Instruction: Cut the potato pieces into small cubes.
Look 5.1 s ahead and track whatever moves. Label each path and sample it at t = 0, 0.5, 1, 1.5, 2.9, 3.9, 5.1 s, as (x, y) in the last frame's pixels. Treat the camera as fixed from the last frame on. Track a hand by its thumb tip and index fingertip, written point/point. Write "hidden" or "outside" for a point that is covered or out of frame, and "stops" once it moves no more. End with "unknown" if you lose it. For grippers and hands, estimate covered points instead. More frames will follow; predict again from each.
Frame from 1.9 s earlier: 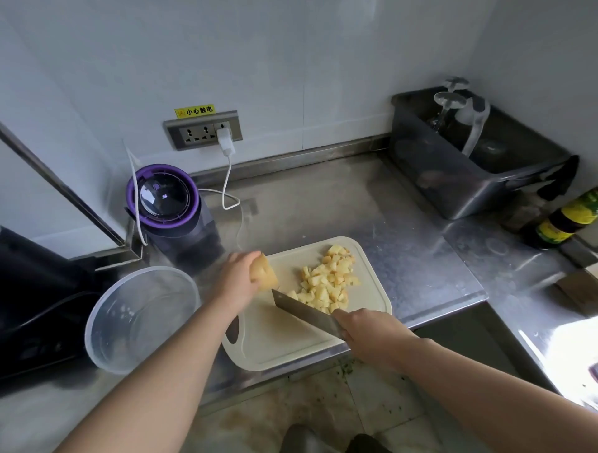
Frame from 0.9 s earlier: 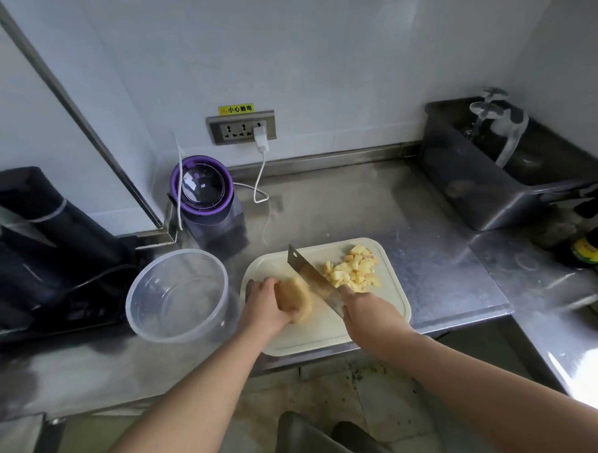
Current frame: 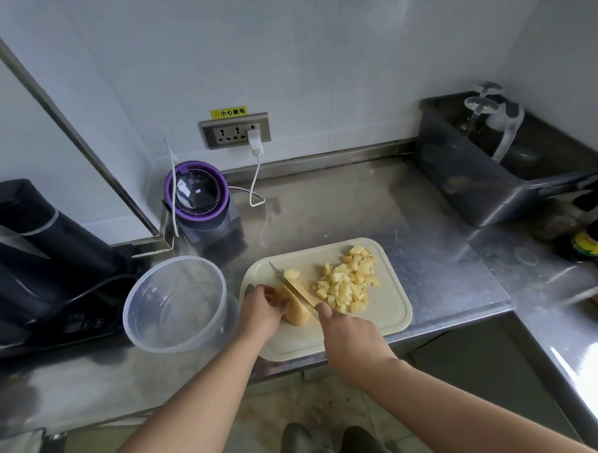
kitchen knife: (298, 292) (295, 294) (291, 293) (299, 303) (295, 291) (351, 242) (334, 260)
left hand: (288, 298)/(274, 292) (289, 299)/(276, 294) (286, 299)/(277, 292) (279, 297)/(272, 291) (275, 306)/(259, 278) (288, 258)/(285, 249) (299, 305)/(305, 283)
right hand: (333, 334)/(318, 307) (331, 335)/(315, 303) (323, 332)/(308, 299) (314, 334)/(318, 322) (314, 321)/(315, 312) (370, 272)/(371, 267) (355, 287)/(357, 283)

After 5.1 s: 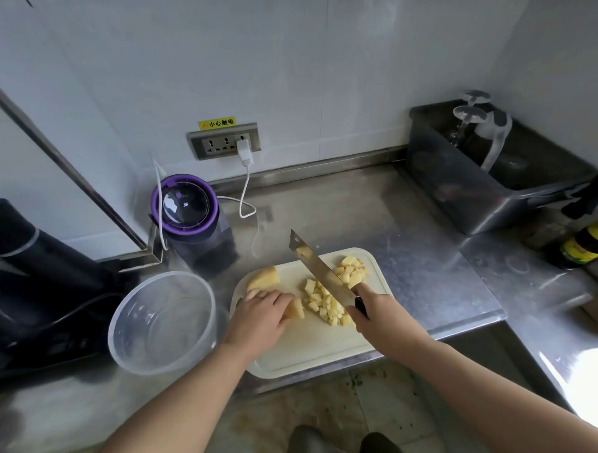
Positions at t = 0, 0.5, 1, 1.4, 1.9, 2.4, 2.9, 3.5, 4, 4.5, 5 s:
kitchen knife: (324, 275) (322, 329) (334, 319) (332, 309) (319, 318) (317, 321) (306, 316) (309, 320) (313, 318) (309, 321) (305, 322)
large peeled potato piece: (291, 309) (288, 327) (292, 326) stops
left hand: (290, 320)/(296, 297) (294, 331)/(281, 314) (293, 327)/(282, 307) (298, 321)/(287, 305) (292, 313)/(287, 311) (291, 311)/(285, 308) (290, 312)/(285, 311) (286, 314)/(287, 315) (289, 313)/(285, 310) (288, 316)/(284, 314) (285, 317)/(284, 316)
right hand: (345, 302)/(348, 298) (349, 351)/(345, 347) (366, 344)/(364, 345) (367, 336)/(360, 330) (352, 343)/(349, 337) (355, 355)/(341, 332) (361, 355)/(332, 325) (356, 357)/(332, 334) (360, 353)/(334, 322) (360, 359)/(333, 328) (351, 363)/(325, 333)

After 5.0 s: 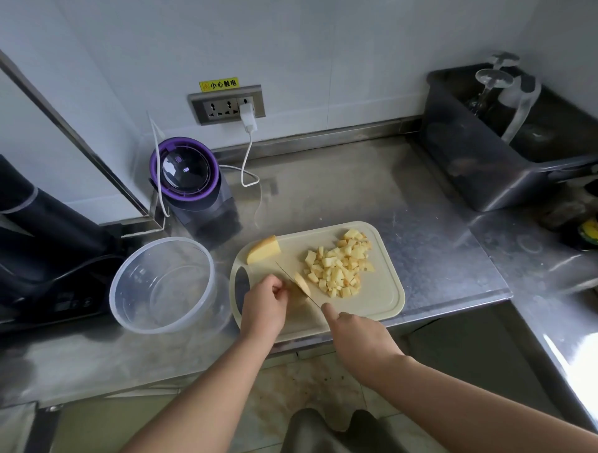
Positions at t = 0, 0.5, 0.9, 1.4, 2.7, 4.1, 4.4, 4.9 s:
right hand: (347, 332)/(322, 303) (357, 326)/(330, 292) (354, 327)/(328, 297) (352, 327)/(327, 298) (355, 329)/(329, 294) (346, 326)/(323, 297) (346, 329)/(321, 294) (343, 335)/(320, 306)

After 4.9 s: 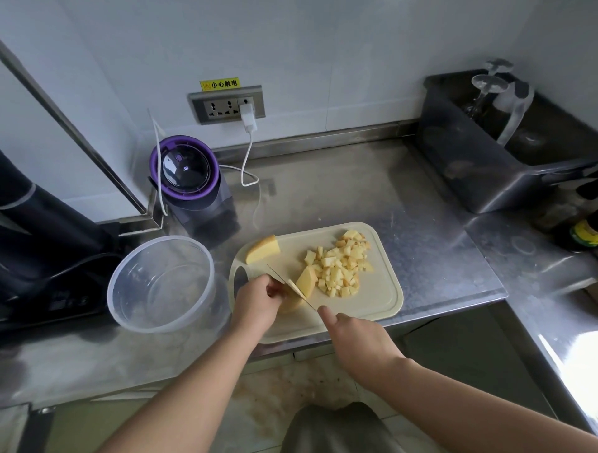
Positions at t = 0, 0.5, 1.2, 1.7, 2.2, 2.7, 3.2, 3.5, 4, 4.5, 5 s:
kitchen knife: (295, 290) (305, 294) (313, 300) (313, 284) (300, 291) (297, 291) (296, 295) (303, 297) (309, 301) (314, 286) (298, 292)
left hand: (283, 289)/(281, 288) (284, 287)/(280, 284) (297, 255)/(290, 272) (284, 224)/(296, 221) (280, 290)/(277, 284) (282, 290)/(278, 287) (284, 291)/(279, 291) (283, 290)/(279, 286) (290, 261)/(293, 277) (275, 230)/(285, 226) (282, 293)/(276, 288)
right hand: (344, 333)/(320, 305) (351, 329)/(329, 300) (355, 328)/(329, 300) (359, 318)/(333, 286) (352, 326)/(325, 295) (348, 331)/(320, 297) (341, 335)/(318, 308) (348, 333)/(324, 303) (349, 330)/(323, 298) (356, 318)/(334, 289) (351, 324)/(323, 299)

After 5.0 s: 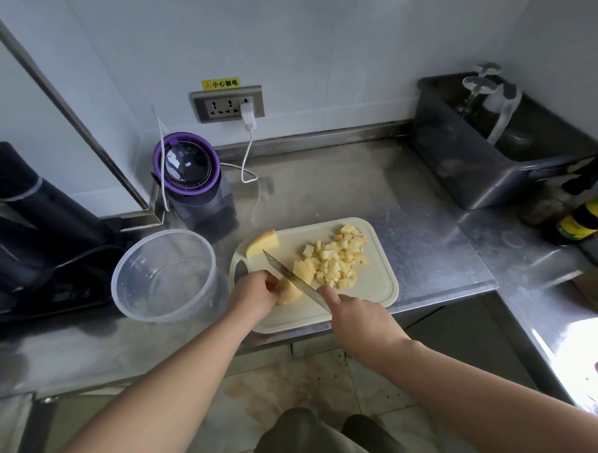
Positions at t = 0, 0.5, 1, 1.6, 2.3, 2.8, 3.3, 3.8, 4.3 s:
kitchen knife: (298, 282) (291, 283) (292, 286) (304, 287) (296, 277) (291, 281) (284, 281) (291, 288) (295, 284)
left hand: (281, 285)/(276, 281) (283, 286)/(276, 284) (283, 286)/(276, 286) (294, 252)/(292, 267) (266, 273)/(266, 266) (280, 287)/(275, 285) (282, 289)/(273, 287) (280, 289)/(275, 290) (250, 244)/(260, 242)
right hand: (349, 312)/(322, 288) (342, 319)/(314, 289) (342, 326)/(317, 302) (345, 312)/(321, 287) (344, 309)/(320, 283) (337, 318)/(313, 284) (335, 321)/(310, 288) (337, 327)/(315, 302) (341, 312)/(317, 287)

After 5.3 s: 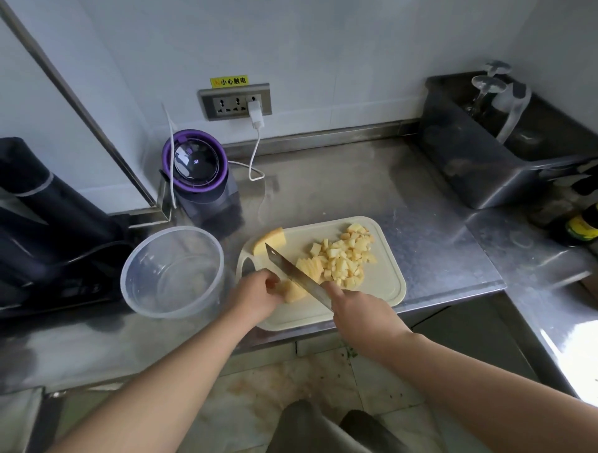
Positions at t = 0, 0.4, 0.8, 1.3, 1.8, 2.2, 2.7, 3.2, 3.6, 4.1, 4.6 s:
kitchen knife: (301, 279) (291, 280) (287, 279) (289, 283) (301, 284) (312, 291) (297, 280) (291, 283) (282, 280) (287, 283) (299, 286)
left hand: (283, 289)/(278, 280) (285, 288)/(281, 289) (284, 287)/(279, 286) (283, 286)/(276, 284) (252, 238)/(263, 233) (311, 251)/(308, 269) (249, 255)/(253, 245) (282, 284)/(278, 286) (282, 286)/(277, 285) (278, 284)/(275, 282) (250, 244)/(260, 241)
right hand: (347, 305)/(326, 283) (347, 314)/(321, 289) (346, 314)/(317, 287) (340, 320)/(316, 298) (349, 316)/(324, 289) (350, 314)/(325, 287) (347, 311)/(321, 284) (343, 317)/(316, 289) (338, 319)/(312, 292) (339, 324)/(317, 301) (346, 318)/(323, 292)

